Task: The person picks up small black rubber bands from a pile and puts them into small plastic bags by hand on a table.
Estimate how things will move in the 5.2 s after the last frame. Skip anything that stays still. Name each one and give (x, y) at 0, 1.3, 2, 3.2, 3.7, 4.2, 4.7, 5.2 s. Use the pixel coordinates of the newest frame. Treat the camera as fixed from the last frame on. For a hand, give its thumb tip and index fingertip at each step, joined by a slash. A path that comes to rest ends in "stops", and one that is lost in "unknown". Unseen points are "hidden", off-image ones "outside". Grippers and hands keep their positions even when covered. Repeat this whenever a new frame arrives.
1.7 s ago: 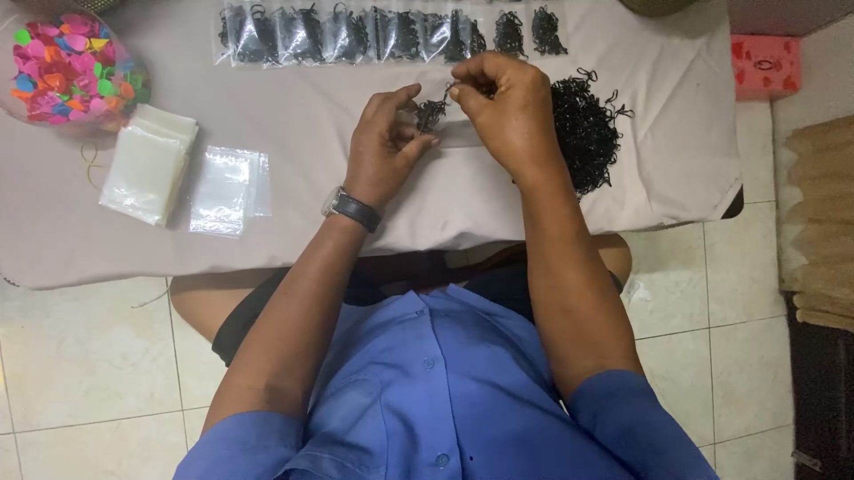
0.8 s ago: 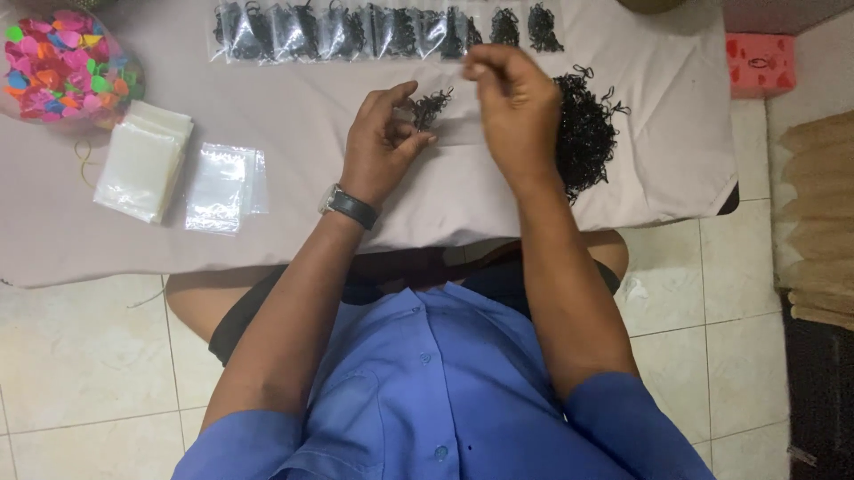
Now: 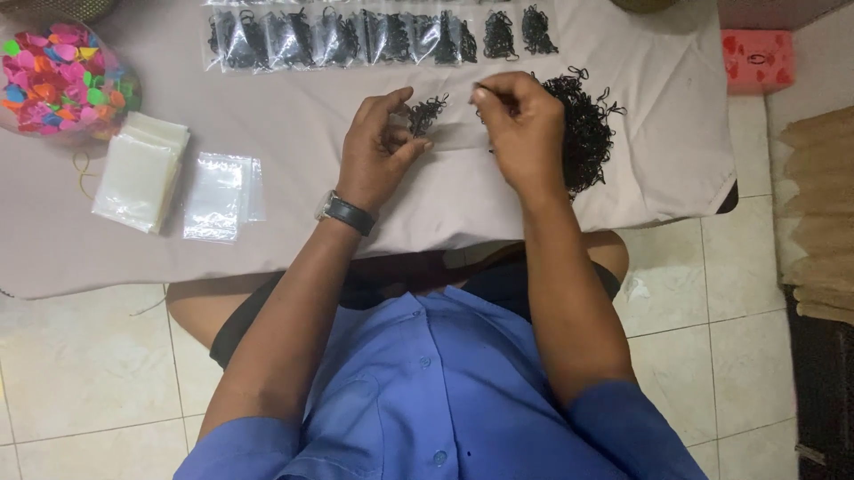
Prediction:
small clear plastic bag filled with black rubber bands: (423, 115) (419, 118) (432, 131) (432, 143) (430, 143) (426, 144) (432, 149) (433, 147)
left hand: (428, 142)/(409, 90) (419, 136)/(410, 114) (424, 148)/(423, 123) (431, 157)/(413, 149) (432, 159)/(430, 139) (431, 151)/(422, 143) (430, 146)/(433, 143) (431, 151)/(429, 147)
right hand: (478, 93)/(477, 87) (428, 129)/(441, 81) (449, 117)/(447, 98) (427, 147)/(416, 125) (431, 145)/(421, 131) (440, 139)/(441, 138) (443, 141)/(453, 140) (449, 127)/(435, 123)

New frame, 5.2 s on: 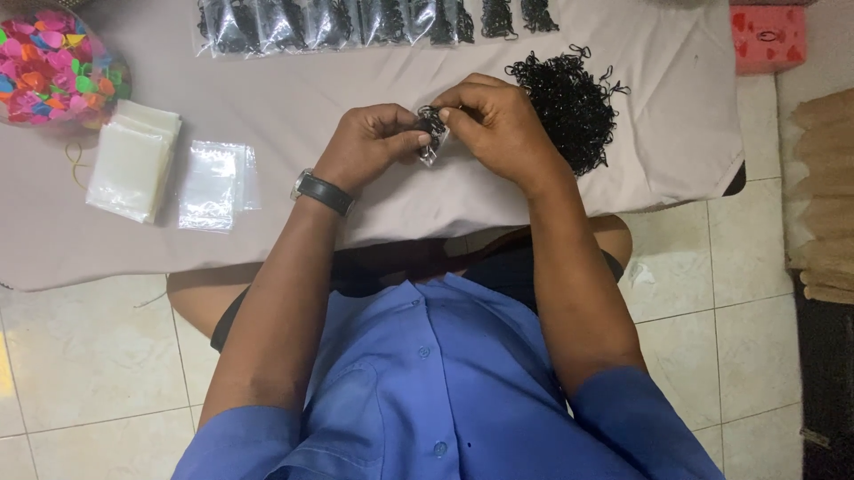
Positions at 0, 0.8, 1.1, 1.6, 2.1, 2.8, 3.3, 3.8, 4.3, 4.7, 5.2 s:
small clear plastic bag filled with black rubber bands: (430, 133) (418, 115) (420, 116) (420, 116) (430, 129) (429, 133) (422, 122) (417, 120) (419, 115) (419, 121) (427, 125)
left hand: (428, 137)/(426, 133) (409, 113)/(414, 97) (412, 121)/(413, 100) (423, 130)/(421, 135) (426, 143)/(419, 147) (426, 145)/(428, 133) (435, 133)/(427, 116) (424, 120)/(418, 123) (424, 121)/(415, 104) (417, 128)/(413, 110) (423, 144)/(419, 113)
right hand: (445, 112)/(431, 108) (438, 131)/(440, 108) (436, 124)/(434, 109) (475, 90)/(473, 70) (437, 126)/(436, 107) (442, 121)/(436, 104) (443, 133)/(441, 113) (423, 142)/(423, 137) (428, 135)/(428, 129) (427, 138)/(430, 136) (438, 124)/(433, 130)

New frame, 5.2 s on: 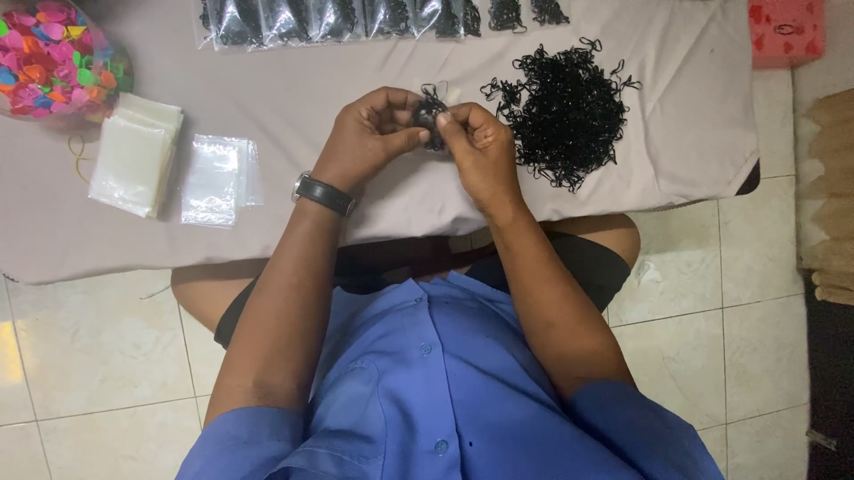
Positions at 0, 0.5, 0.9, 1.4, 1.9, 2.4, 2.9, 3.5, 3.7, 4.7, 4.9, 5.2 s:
small clear plastic bag filled with black rubber bands: (431, 119) (427, 120) (424, 116) (510, 1) (486, 7) stops
left hand: (427, 139)/(422, 107) (425, 126)/(421, 105) (419, 128)/(416, 89) (410, 107)/(400, 75) (403, 104)/(398, 76) (401, 109)/(398, 80) (401, 108)/(398, 73) (281, 198)/(267, 168) (256, 195)/(225, 170) (212, 188)/(201, 168) (206, 191)/(197, 169) (208, 185)/(204, 177)
right hand: (442, 118)/(437, 124) (446, 117)/(437, 101) (443, 122)/(445, 90) (533, 9)/outside (507, 4)/outside (439, 65)/(437, 38) (514, 122)/(538, 92) (513, 92)/(524, 70) (494, 105)/(497, 91) (545, 89)/(547, 68) (537, 102)/(531, 87) (558, 58)/(562, 32)

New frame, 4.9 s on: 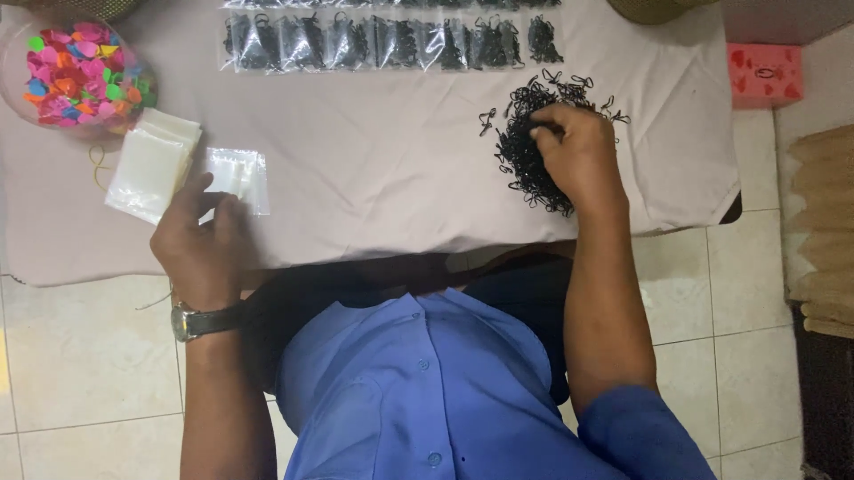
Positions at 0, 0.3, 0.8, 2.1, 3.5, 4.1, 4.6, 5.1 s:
small clear plastic bag: (226, 189) (226, 189) (225, 189) (409, 195) (426, 191) (423, 188) (432, 199) (445, 180)
left hand: (223, 201)/(217, 180) (225, 196)/(222, 189) (211, 200)/(217, 190) (406, 196)/(400, 191) (419, 201)/(414, 181) (408, 179)/(400, 162) (414, 182)/(448, 176) (442, 189)/(445, 145)
right hand: (536, 132)/(530, 117) (556, 93)/(560, 70) (549, 121)/(519, 106) (410, 191)/(420, 208) (441, 184)/(446, 175) (440, 186)/(445, 185) (435, 209)/(419, 188) (449, 185)/(442, 167)

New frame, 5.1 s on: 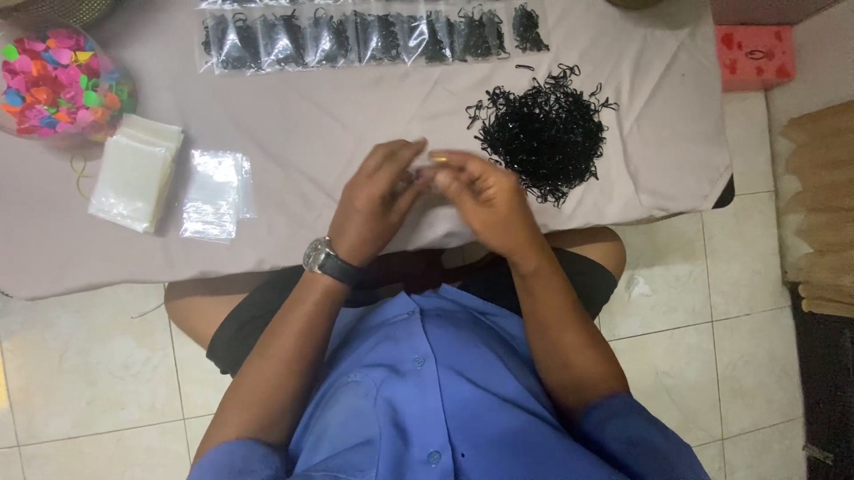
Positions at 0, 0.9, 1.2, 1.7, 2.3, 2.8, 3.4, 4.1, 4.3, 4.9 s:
small clear plastic bag: (427, 173) (382, 134) (386, 132) (401, 126) stops
small bunch of black rubber bands: hidden hidden hidden (483, 96) (487, 97) (491, 99) (413, 101) (399, 130) (397, 129) (391, 128)
left hand: (426, 183)/(426, 138) (398, 142)/(378, 99) (403, 140)/(378, 95) (416, 142)/(397, 92) stops
right hand: (431, 178)/(424, 161) (510, 138)/(514, 118) (519, 133)/(523, 115) (481, 106)/(484, 101) (509, 138)/(522, 121) (491, 108)/(490, 99) (419, 110)/(416, 107) (424, 101)/(410, 86) (421, 97)/(405, 71) (411, 91)/(403, 73)

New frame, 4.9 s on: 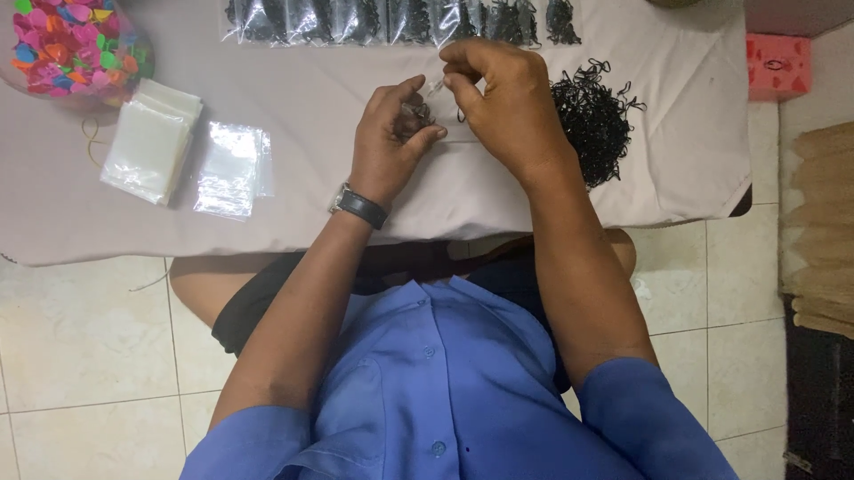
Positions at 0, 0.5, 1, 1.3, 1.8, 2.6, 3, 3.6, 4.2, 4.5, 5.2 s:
right hand: (446, 75)/(440, 56) (463, 115)/(466, 116) (476, 79)/(469, 73) (550, 128)/(555, 122) (523, 91)/(524, 86) (455, 86)/(452, 83) (468, 72)/(462, 54) (441, 77)/(443, 85) (461, 75)/(456, 81) (505, 65)/(493, 57) (569, 97)/(566, 88)

